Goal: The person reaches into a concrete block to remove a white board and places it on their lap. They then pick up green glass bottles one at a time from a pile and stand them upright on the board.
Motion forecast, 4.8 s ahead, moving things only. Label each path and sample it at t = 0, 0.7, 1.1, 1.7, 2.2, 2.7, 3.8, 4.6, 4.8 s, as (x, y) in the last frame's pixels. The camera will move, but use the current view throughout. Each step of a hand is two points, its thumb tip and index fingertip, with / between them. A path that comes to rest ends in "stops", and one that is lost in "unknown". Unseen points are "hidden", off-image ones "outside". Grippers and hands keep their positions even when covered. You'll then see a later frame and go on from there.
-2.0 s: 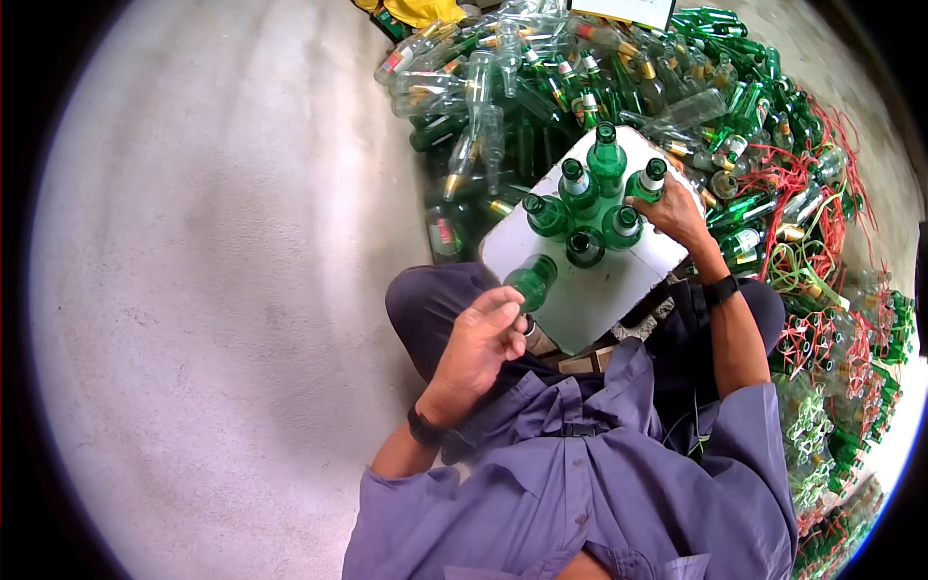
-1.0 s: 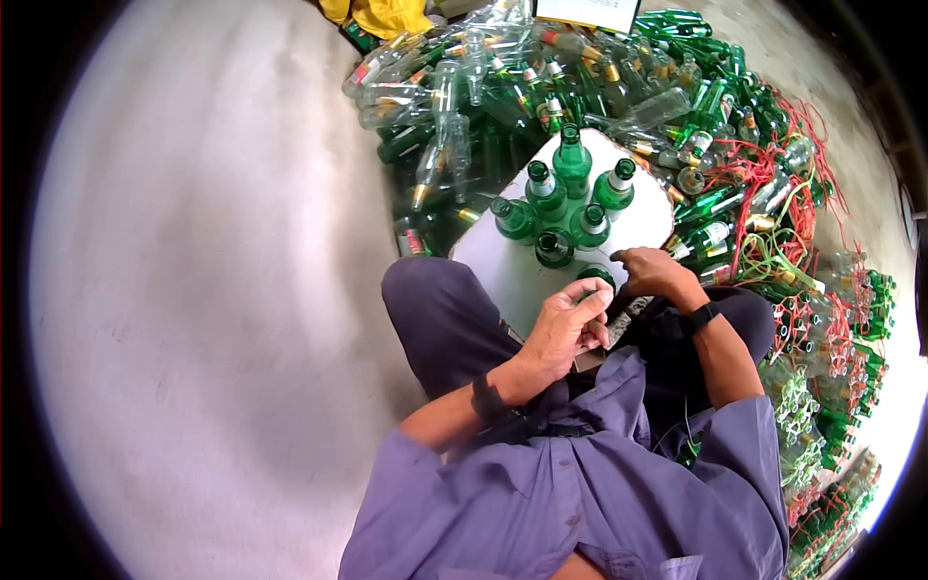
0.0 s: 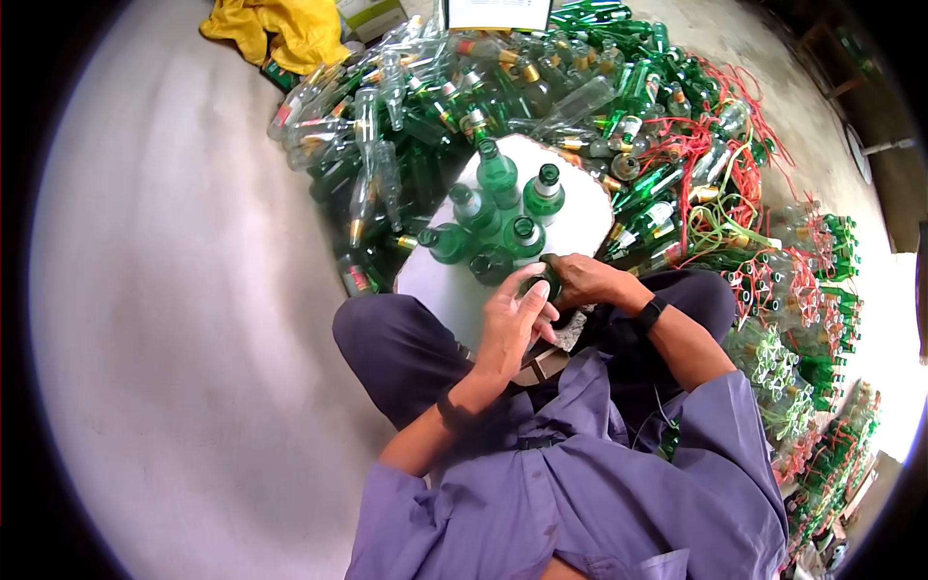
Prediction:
left hand: (545, 284)/(544, 266) (538, 310)/(518, 268) (424, 264)/(414, 234) (397, 237)/(431, 215) (413, 232)/(437, 215) (414, 241)/(431, 230) (415, 244)/(430, 236) (403, 257)/(407, 246) (409, 264)/(408, 245)
right hand: (554, 296)/(556, 272) (555, 303)/(554, 258) (552, 302)/(555, 278) (533, 298)/(528, 270) (534, 267)/(517, 265) (555, 255)/(553, 257) (629, 230)/(625, 234) (650, 228)/(642, 236) (659, 227)/(655, 231)

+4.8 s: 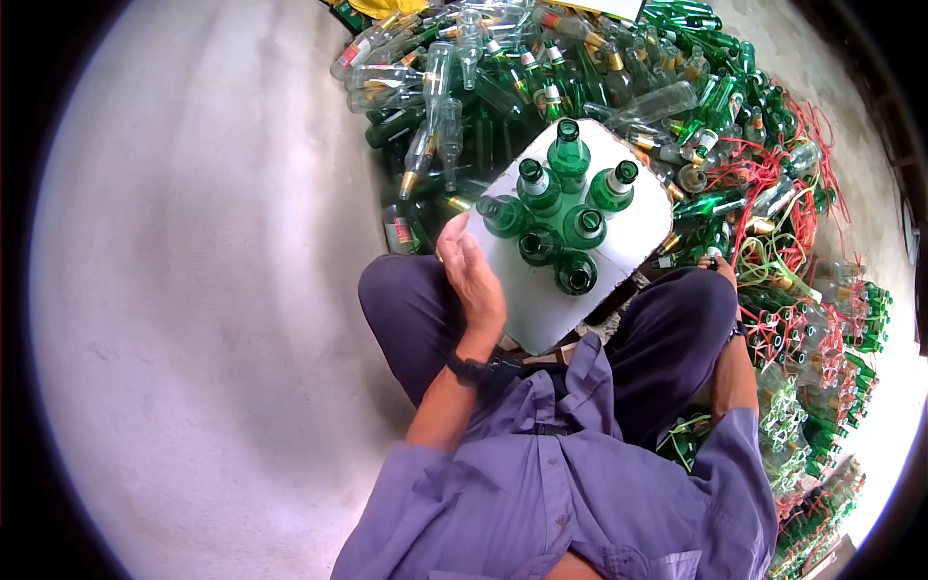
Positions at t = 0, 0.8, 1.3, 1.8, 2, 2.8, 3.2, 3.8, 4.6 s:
green glass bottle with white neck label: (697, 244) (717, 255) (723, 250) (658, 253) (625, 259) (624, 253) (626, 256) (609, 244) (605, 241)
left hand: (464, 233)/(465, 212) (469, 224)/(473, 208) (476, 218)/(481, 211) (473, 217)/(481, 210) (473, 217)/(481, 211) (454, 155)/(480, 161) (513, 145)/(546, 168) (530, 151)/(552, 164) (523, 149)/(540, 164)
right hand: (713, 248)/(708, 252) (745, 274)/(738, 279) (764, 259)/(759, 277) (698, 233)/(721, 250) (654, 236)/(682, 247) (642, 264)/(638, 247) (650, 231)/(616, 240) (628, 221)/(588, 224) (629, 221)/(589, 226)

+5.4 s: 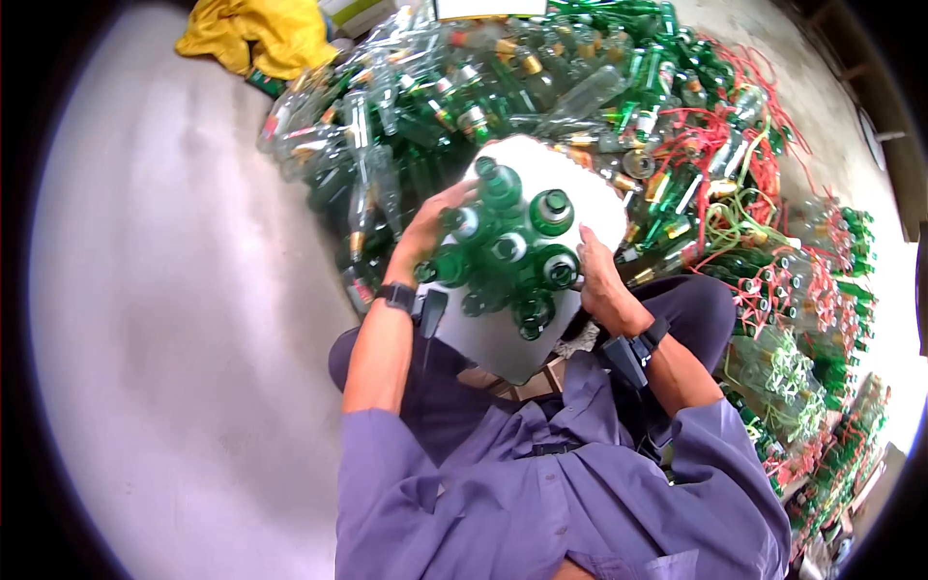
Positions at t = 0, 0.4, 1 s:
left hand: (466, 192)/(483, 178) (467, 184)/(485, 187) (475, 173)/(488, 184)
right hand: (582, 217)/(570, 225) (729, 186)/(705, 182) (651, 221)/(659, 234)

